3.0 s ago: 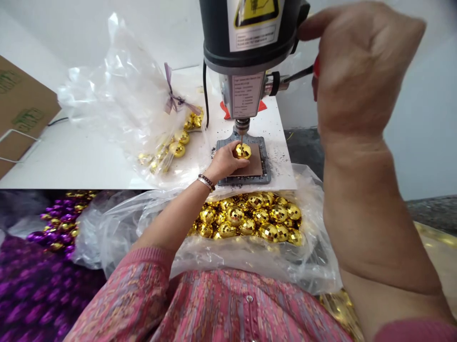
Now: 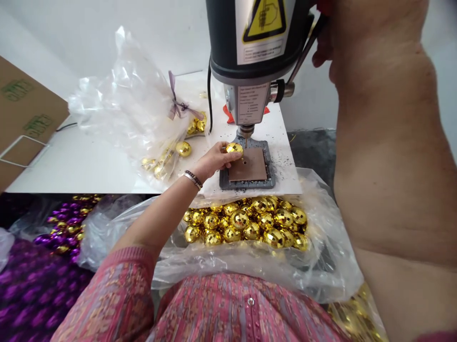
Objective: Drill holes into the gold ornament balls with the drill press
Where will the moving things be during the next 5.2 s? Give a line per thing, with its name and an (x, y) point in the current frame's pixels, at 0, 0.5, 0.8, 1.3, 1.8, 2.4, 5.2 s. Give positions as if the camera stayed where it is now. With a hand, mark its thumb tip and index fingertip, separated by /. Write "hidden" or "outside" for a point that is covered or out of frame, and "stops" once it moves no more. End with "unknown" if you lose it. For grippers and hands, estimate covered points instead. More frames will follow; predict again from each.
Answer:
drill press feed lever with red knob: hidden hidden hidden (301, 103) (290, 118) (307, 79) hidden
gold ornament ball: (234, 151) (246, 156) (246, 156) (247, 156) (246, 158) (208, 214) hidden
gold ornament ball: (184, 149) (184, 149) (184, 149) (184, 149) (184, 149) (184, 149) (247, 156)
left hand: (241, 154)/(235, 148) (248, 167)/(246, 147) (249, 168)/(246, 147) (250, 168)/(248, 149) (249, 168)/(246, 149) (201, 221)/(213, 205) (250, 167)/(248, 148)

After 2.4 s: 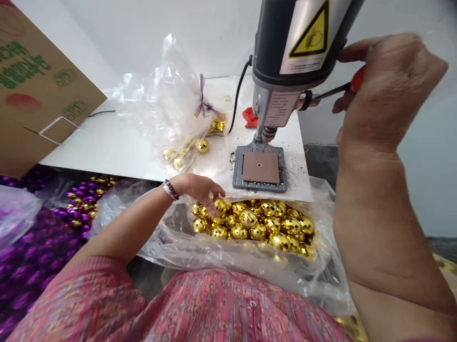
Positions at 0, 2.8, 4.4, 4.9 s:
gold ornament ball: (202, 145) (263, 158) (225, 204) hidden
left hand: (213, 211)/(224, 198) (264, 169)/(264, 150) (222, 216)/(228, 205) (206, 162)/(206, 157)

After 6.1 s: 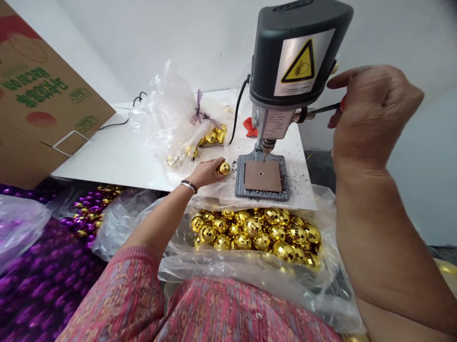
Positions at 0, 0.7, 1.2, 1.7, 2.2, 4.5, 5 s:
drill press feed lever with red knob: (328, 108) (331, 87) (328, 98) (325, 110) (321, 122) (334, 89) hidden
gold ornament ball: (224, 168) (245, 160) (258, 164) (264, 168) (264, 167) hidden hidden
gold ornament ball: hidden (215, 169) (215, 169) (215, 169) (215, 169) (250, 162) (265, 164)
left hand: (223, 174)/(224, 162) (251, 163)/(249, 157) (263, 172)/(260, 158) (266, 178)/(266, 164) (267, 178)/(267, 165) (251, 165)/(252, 161) (263, 172)/(264, 161)
right hand: (365, 72)/(324, 88) (373, 13)/(344, 53) unknown

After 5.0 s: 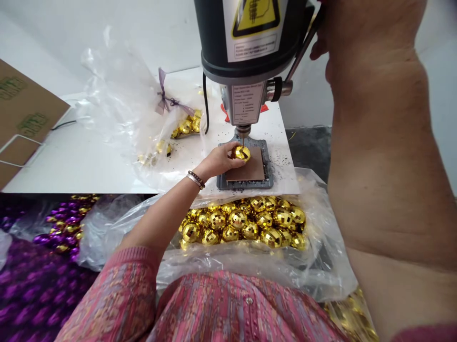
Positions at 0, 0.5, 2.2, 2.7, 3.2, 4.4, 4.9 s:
drill press feed lever with red knob: hidden hidden hidden hidden (304, 83) (306, 74) (303, 85)
gold ornament ball: (242, 154) (245, 157) (179, 220) hidden hidden hidden hidden
left hand: (243, 162)/(244, 149) (246, 167)/(246, 153) (170, 227)/(182, 216) (182, 174)/(195, 168) (177, 147)/(177, 140) (243, 162)/(242, 156) (249, 165)/(248, 150)

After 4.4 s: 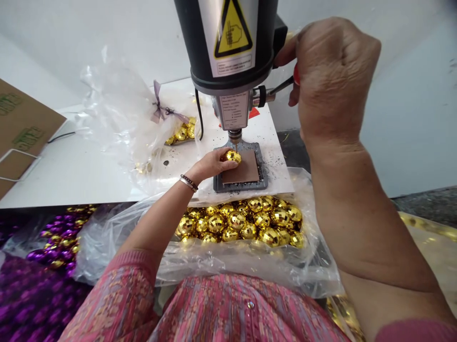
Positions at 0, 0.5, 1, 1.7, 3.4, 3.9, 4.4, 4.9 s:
drill press feed lever with red knob: (284, 85) (282, 94) (276, 109) (283, 91) (283, 98) (282, 100) stops
gold ornament ball: hidden hidden hidden hidden hidden hidden (172, 147) (181, 140)
right hand: (305, 23)/(279, 66) (306, 61)/(273, 79) (289, 117)/(268, 110) (304, 55)/(272, 67) (301, 83)/(275, 98) (304, 84)/(271, 93) (303, 86)/(275, 99) (301, 90)/(282, 120)

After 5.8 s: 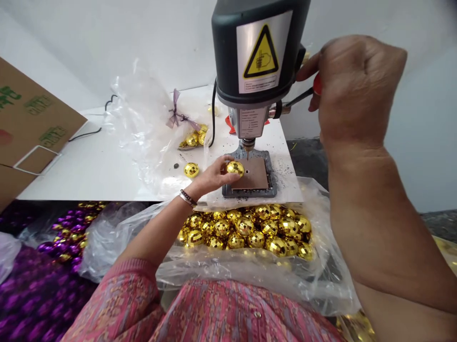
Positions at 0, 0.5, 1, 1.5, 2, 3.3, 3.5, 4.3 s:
drill press feed lever with red knob: (302, 96) (302, 76) (303, 76) (295, 113) (292, 122) (301, 106) (302, 102) (303, 94)
gold ornament ball: (234, 169) (238, 162) (248, 166) (249, 166) (249, 166) hidden hidden hidden
gold ornament ball: (191, 170) (191, 170) (191, 170) (191, 170) (191, 170) (194, 169) (197, 165) (242, 164)
left hand: (240, 175)/(237, 163) (242, 162)/(241, 160) (251, 173)/(248, 157) (253, 175)/(249, 159) (253, 175)/(250, 158) (199, 173)/(193, 167) (207, 172)/(203, 160) (247, 172)/(243, 159)
right hand: (332, 41)/(301, 80) (324, 1)/(311, 36) (317, 21)/(306, 54) (311, 104)/(308, 123) (306, 128)/(297, 139) (334, 66)/(314, 96) (335, 50)/(311, 89) (346, 24)/(314, 68)

